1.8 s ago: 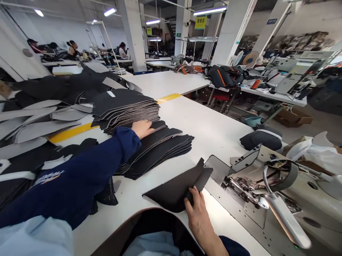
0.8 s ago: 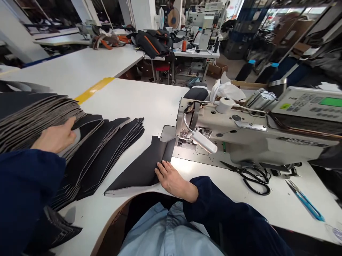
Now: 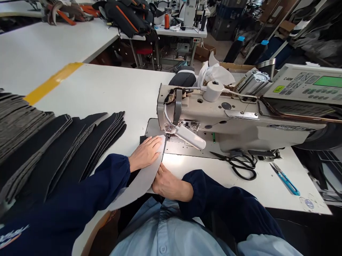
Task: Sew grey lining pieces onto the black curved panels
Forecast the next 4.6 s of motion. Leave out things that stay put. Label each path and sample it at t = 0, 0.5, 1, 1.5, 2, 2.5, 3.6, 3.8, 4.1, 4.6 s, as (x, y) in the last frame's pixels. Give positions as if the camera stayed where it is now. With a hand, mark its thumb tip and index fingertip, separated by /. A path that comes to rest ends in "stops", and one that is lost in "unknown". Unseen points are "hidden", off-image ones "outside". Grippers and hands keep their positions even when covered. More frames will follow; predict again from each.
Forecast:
black fabric panel with attached strip: (142, 141) (142, 151) (136, 177) (141, 155) (145, 141) (148, 134) (148, 124) (146, 124) (145, 123) (144, 117)
curved grey lining strip: (143, 178) (146, 175) (151, 171) (155, 170) (159, 157) (162, 144) (159, 125) (155, 117) (153, 114) (149, 109)
left hand: (157, 150)/(161, 146) (161, 148)/(166, 142) (149, 162)/(162, 158) (149, 170)/(162, 166) (156, 155)/(164, 151) (151, 160)/(165, 152) (162, 145)/(162, 147) (163, 145)/(163, 147) (163, 144)/(164, 146) (163, 140)/(163, 141)
right hand: (153, 182)/(152, 178) (155, 181)/(153, 178) (158, 183)/(157, 182) (153, 194)/(151, 193) (160, 174)/(157, 176) (162, 164)/(159, 166) (156, 162)/(154, 162) (154, 164)/(154, 166) (157, 161)/(157, 164) (160, 150)/(158, 153)

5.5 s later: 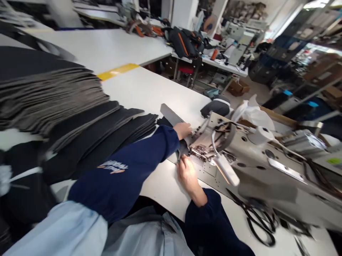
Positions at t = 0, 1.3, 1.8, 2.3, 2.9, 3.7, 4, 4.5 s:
narrow curved black fabric strip: hidden (113, 146) (146, 181) (156, 177) (150, 181) (149, 182) (149, 182) (156, 182)
wide grey-backed black fabric panel: hidden outside (63, 82) (116, 96) (161, 151) (162, 151) stops
left hand: (188, 131)/(187, 132) (37, 79)/(18, 75) unknown
right hand: (179, 165)/(177, 160) (125, 142)/(121, 139) (151, 183)/(150, 169) (158, 183)/(157, 168) (155, 178)/(160, 166) (157, 178)/(161, 168) (159, 176)/(161, 167) (159, 185)/(160, 172)

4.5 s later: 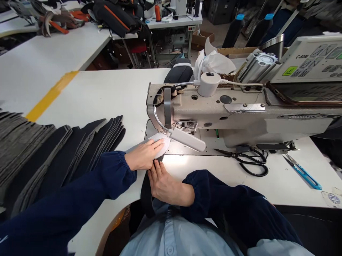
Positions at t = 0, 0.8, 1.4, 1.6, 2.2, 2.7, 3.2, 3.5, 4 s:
narrow curved black fabric strip: (148, 181) (160, 179) (162, 170) (163, 169) (168, 158) (168, 158) (169, 152) hidden hidden
wide grey-backed black fabric panel: (138, 148) (141, 146) (145, 140) (147, 139) (155, 139) (155, 135) (153, 128) (152, 122) (151, 112)
left hand: (151, 158)/(164, 147) (161, 149)/(163, 141) (146, 151)/(158, 144) (145, 155)/(156, 148) (157, 158)/(163, 157) (157, 158)/(167, 157) (162, 150)/(168, 153) (164, 144)/(168, 146) (164, 134)/(164, 141)
right hand: (151, 182)/(148, 170) (162, 181)/(160, 165) (163, 178)/(163, 159) (163, 177)/(162, 158) (167, 180)/(166, 180) (165, 177)/(164, 178) (161, 168)/(161, 160) (158, 164)/(159, 154) (156, 158)/(159, 145)

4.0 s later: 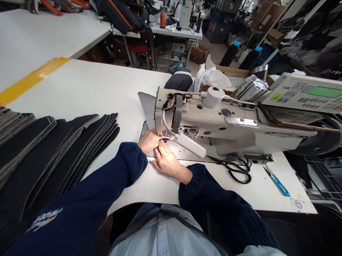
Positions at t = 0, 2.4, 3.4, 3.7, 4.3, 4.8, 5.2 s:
wide grey-backed black fabric panel: (150, 114) (130, 155) (134, 152) (136, 150) (134, 181) (136, 160) (140, 147)
curved grey lining strip: hidden hidden (139, 186) (141, 185) (145, 183) (152, 176) (155, 162)
right hand: (151, 161)/(154, 147) (145, 180)/(145, 179) (151, 180)/(148, 176) (154, 179)/(152, 175) (157, 180)/(155, 176) (153, 203)/(152, 203) (156, 185)/(154, 186)

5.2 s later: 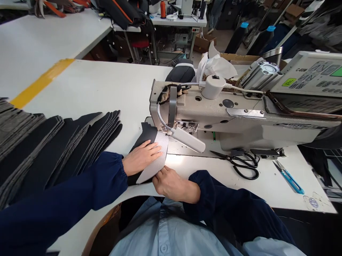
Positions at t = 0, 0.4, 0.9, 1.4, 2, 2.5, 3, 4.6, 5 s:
wide grey-backed black fabric panel: (142, 144) (145, 132) (146, 130) (147, 124) (145, 120) (142, 114) (140, 118) hidden hidden
curved grey lining strip: (157, 158) (160, 147) (161, 138) (160, 126) (154, 111) (149, 103) (143, 106) hidden hidden
left hand: (153, 157)/(161, 155) (158, 146)/(163, 144) (149, 157)/(163, 149) (156, 145)/(159, 146) (162, 146)/(163, 146) (161, 145)/(165, 145) (161, 141)/(165, 139) unknown
right hand: (158, 180)/(157, 181) (161, 164)/(160, 166) (161, 161)/(160, 162) (157, 160)/(157, 162) (156, 163)/(154, 160) (155, 159)/(156, 153) (156, 157)/(156, 145) (92, 161)/(84, 160) (82, 161)/(87, 163)

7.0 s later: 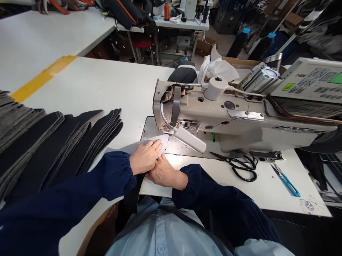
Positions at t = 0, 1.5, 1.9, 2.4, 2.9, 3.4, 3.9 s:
narrow curved black fabric strip: (138, 182) (152, 180) (155, 176) (158, 167) (159, 160) (163, 159) (164, 157)
wide grey-backed black fabric panel: (137, 146) (141, 143) (139, 141) (143, 136) (150, 136) (152, 134) (154, 132)
left hand: (151, 157)/(161, 147) (157, 152)/(163, 140) (153, 145)/(162, 136) (143, 146)/(153, 145) (149, 155)/(156, 153) (155, 157)/(163, 152) (155, 153)/(161, 158)
right hand: (145, 172)/(146, 164) (155, 183)/(153, 167) (156, 182)/(156, 164) (158, 180)/(158, 161) (161, 171)/(157, 161) (159, 180)/(159, 183) (155, 176)/(154, 174)

